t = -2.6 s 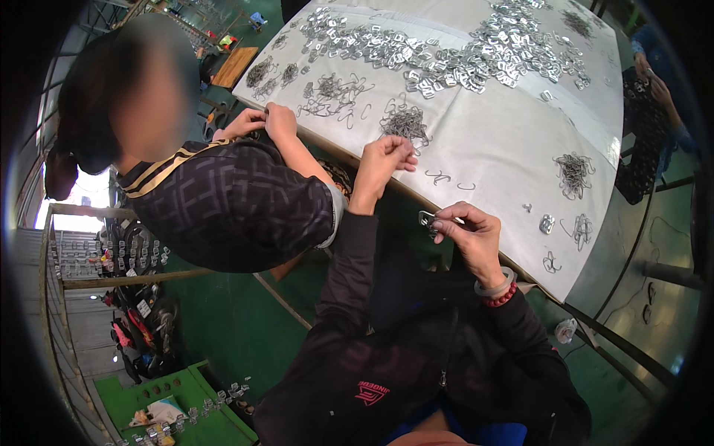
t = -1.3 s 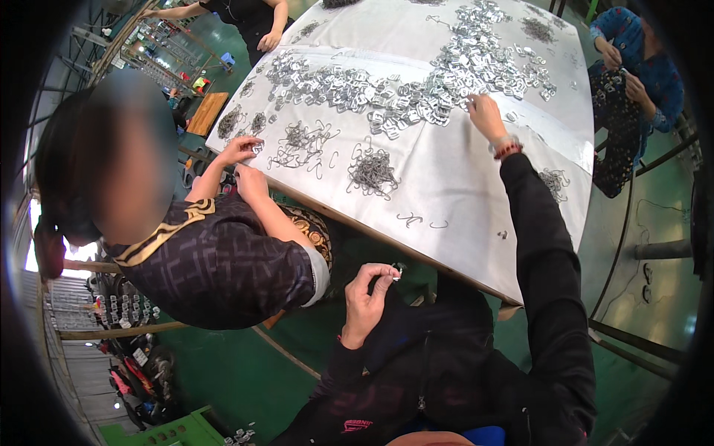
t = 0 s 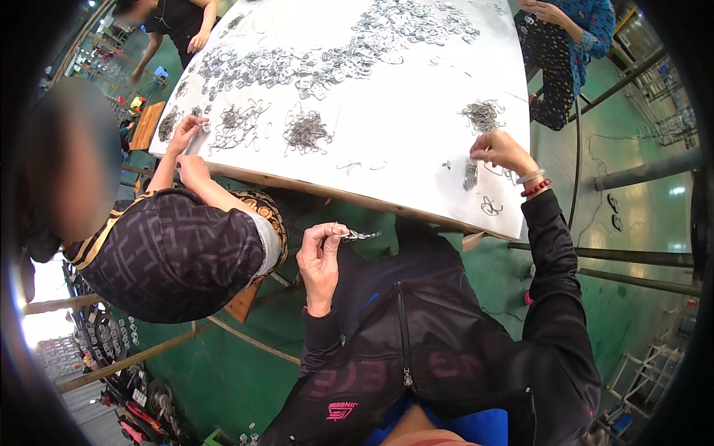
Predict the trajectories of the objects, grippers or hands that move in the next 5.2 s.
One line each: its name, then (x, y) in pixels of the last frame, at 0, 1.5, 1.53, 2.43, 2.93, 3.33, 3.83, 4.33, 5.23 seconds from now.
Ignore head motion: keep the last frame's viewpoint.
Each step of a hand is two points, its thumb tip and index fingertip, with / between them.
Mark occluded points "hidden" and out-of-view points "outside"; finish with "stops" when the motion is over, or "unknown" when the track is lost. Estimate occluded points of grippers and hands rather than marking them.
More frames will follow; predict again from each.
long chain of metal buckles and hooks: (356, 234) (366, 212) (366, 212) (354, 200) (356, 205) (363, 205) (350, 203) (350, 204) (351, 197)
left hand: (338, 234)/(335, 232) (364, 213)/(358, 210) (364, 214)/(359, 211) (325, 154)/(322, 153) (314, 149)/(314, 150) (357, 204)/(349, 202) (347, 205)/(342, 205) stops
right hand: (474, 154)/(473, 153) (373, 205)/(368, 193) (372, 205)/(367, 193) (365, 206)/(359, 197) (367, 207)/(364, 200) (369, 204)/(365, 197) (386, 107)/(380, 105) (375, 78)/(368, 72) (357, 193)/(353, 185)

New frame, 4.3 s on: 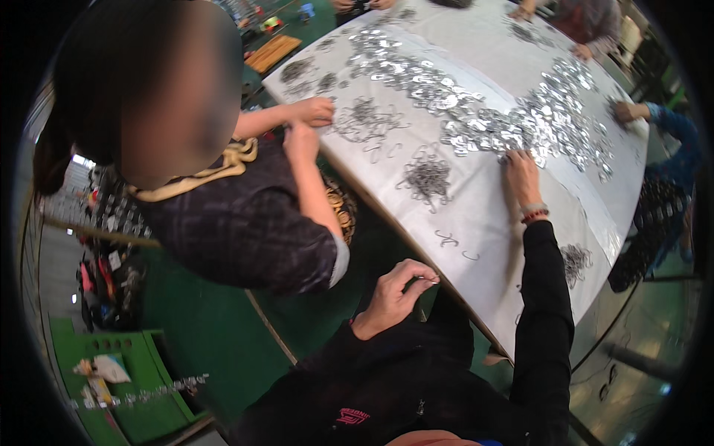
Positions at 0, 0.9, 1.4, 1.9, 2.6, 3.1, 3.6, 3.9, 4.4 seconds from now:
long chain of metal buckles and hooks: (432, 281) (438, 278) (423, 278) (425, 290) (409, 301) (427, 284) (422, 291) (427, 282) (430, 273)
silver slotted buckle: hidden (515, 193) (515, 193) (515, 193) (515, 193) (515, 193) (508, 185) (456, 235) (432, 270)
left hand: (427, 280)/(427, 277) (432, 283)/(430, 278) (398, 186)/(398, 184) (393, 156)/(393, 153) (404, 261)/(406, 262) (422, 283)/(420, 278) (418, 288)/(418, 282) (424, 284)/(424, 279) (424, 278)/(424, 267)
right hand: (511, 162)/(508, 152) (446, 279)/(447, 270) (433, 287)/(434, 280) (438, 292)/(439, 289) (421, 299)/(424, 285) (444, 279)/(447, 264) (506, 182)/(512, 182) (464, 239)/(465, 226) (442, 277)/(440, 270)

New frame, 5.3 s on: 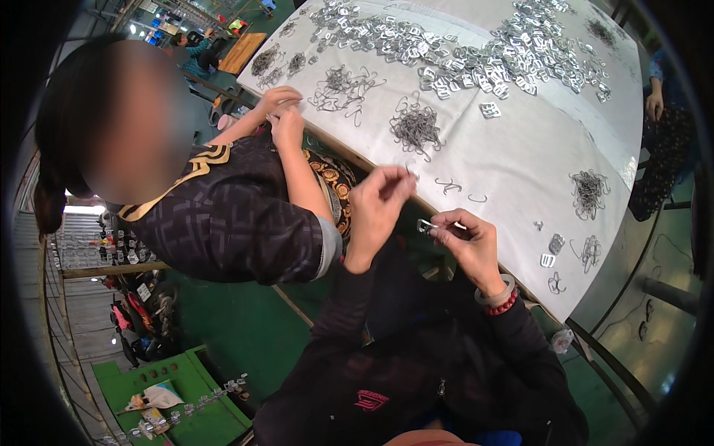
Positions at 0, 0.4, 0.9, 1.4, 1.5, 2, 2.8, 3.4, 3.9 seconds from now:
long chain of metal buckles and hooks: (425, 226) (423, 235) (413, 223) (419, 231) (418, 234) (441, 226) (432, 244) (434, 237) (430, 231)
silver slotted buckle: (488, 109) (488, 109) (485, 109) (483, 109) (479, 128) (440, 214) (434, 243) (436, 233) hidden
left hand: (410, 179)/(408, 175) (424, 218)/(417, 213) (402, 218)/(400, 213) (413, 228)/(410, 224) (417, 229)/(416, 224) (440, 236)/(436, 230) (416, 128)/(413, 125) (406, 147)/(406, 144) (439, 233)/(437, 225)
right hand: (434, 232)/(432, 221) (433, 218)/(430, 214) (508, 120)/(504, 111) (488, 119)/(482, 112) (483, 135)/(477, 125) (450, 222)/(448, 214) (444, 249)/(444, 243) (445, 236)/(444, 231) (454, 222)/(454, 216)

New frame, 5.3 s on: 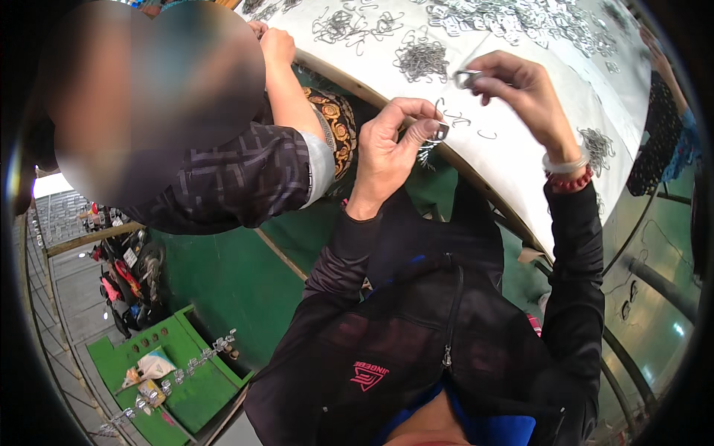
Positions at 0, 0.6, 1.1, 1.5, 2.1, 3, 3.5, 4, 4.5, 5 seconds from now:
long chain of metal buckles and hooks: (433, 140) (430, 137) (437, 164) (430, 175) (426, 167) (450, 170) (482, 122) (434, 149) (178, 292) (167, 366)
silver slotted buckle: (466, 79) (435, 104) (452, 160) (447, 170) (435, 178) (443, 169) hidden hidden hidden hidden
left hand: (435, 123)/(431, 114) (437, 125)/(433, 121) (422, 134)/(420, 120) (416, 75)/(418, 72) (389, 59)/(386, 57) (400, 73)/(401, 75) (445, 172)/(439, 170) (308, 279)/(290, 282) unknown
right hand: (480, 81)/(470, 70) (450, 113)/(447, 91) (462, 170)/(464, 159) (459, 180)/(459, 167) (448, 189)/(447, 177) (454, 177)/(454, 167) (468, 159)/(469, 151) (483, 115)/(465, 112) (421, 144)/(423, 141) (425, 144)/(423, 143)

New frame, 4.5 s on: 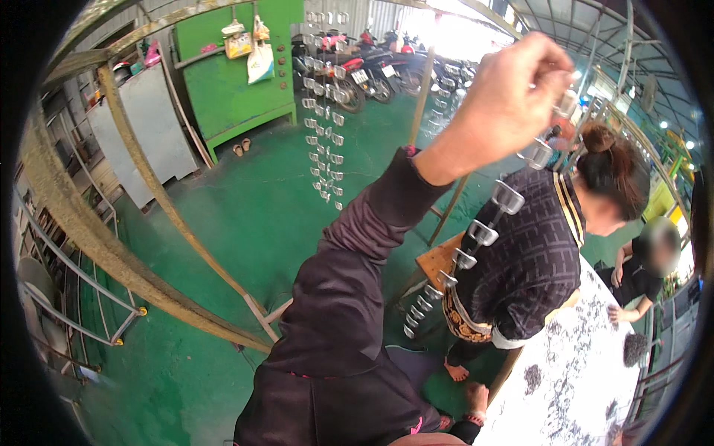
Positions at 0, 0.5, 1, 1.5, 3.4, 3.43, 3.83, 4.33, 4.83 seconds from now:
long chain of metal buckles and hooks: (482, 234) (364, 136) (343, 167) (364, 171) stops
curved wire hook: hidden hidden hidden hidden hidden hidden (496, 430) outside outside
left hand: (563, 76)/(560, 74) (379, 2)/(374, 3) outside outside (514, 385)/(516, 385) (514, 384)/(518, 384) (491, 424)/(491, 424) (507, 412)/(507, 410) (520, 390)/(523, 389)
right hand: (468, 386)/(468, 387) (467, 389)/(467, 388) (468, 391)/(468, 387) (461, 391)/(462, 387) outside/(449, 439) outside/(449, 438) (425, 428)/(439, 419) (431, 437)/(447, 426) outside

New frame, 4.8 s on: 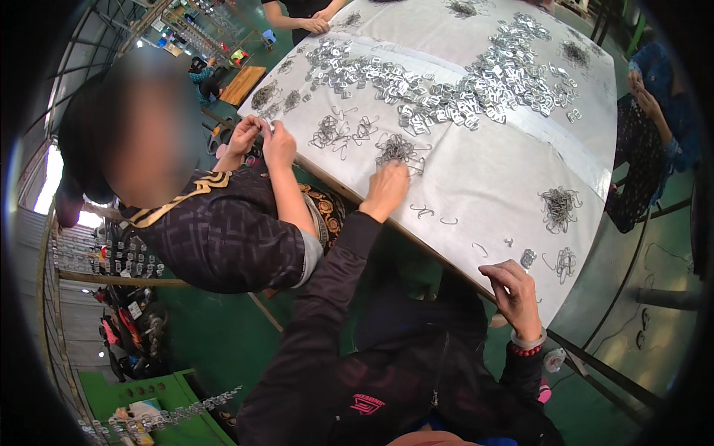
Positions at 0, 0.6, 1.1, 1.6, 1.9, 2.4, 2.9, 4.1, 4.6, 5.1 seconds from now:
silver buckle with wire hook: hidden (474, 123) (458, 184) (420, 246) (417, 251) (427, 271) (410, 269) (423, 267) (422, 254) (415, 264)
silver slotted buckle: hidden hidden hidden hidden hidden hidden (471, 180) (423, 256) (424, 251) (416, 259)
left hand: (406, 176)/(406, 170) (417, 232)/(415, 228) (417, 225)/(416, 222) (421, 250)/(416, 245) (407, 249)/(407, 246) (423, 269)/(419, 267) (405, 269)/(402, 267) (418, 269)/(417, 265) (380, 191)/(377, 185) (395, 215)/(393, 214)
right hand: (493, 280)/(485, 268) (471, 129)/(474, 123) (461, 186)/(461, 179) (424, 251)/(423, 242) (447, 231)/(455, 196) (463, 102)/(468, 84) (476, 197)/(466, 185) (431, 262)/(427, 250) (432, 259)/(431, 249) (425, 263)/(423, 256)

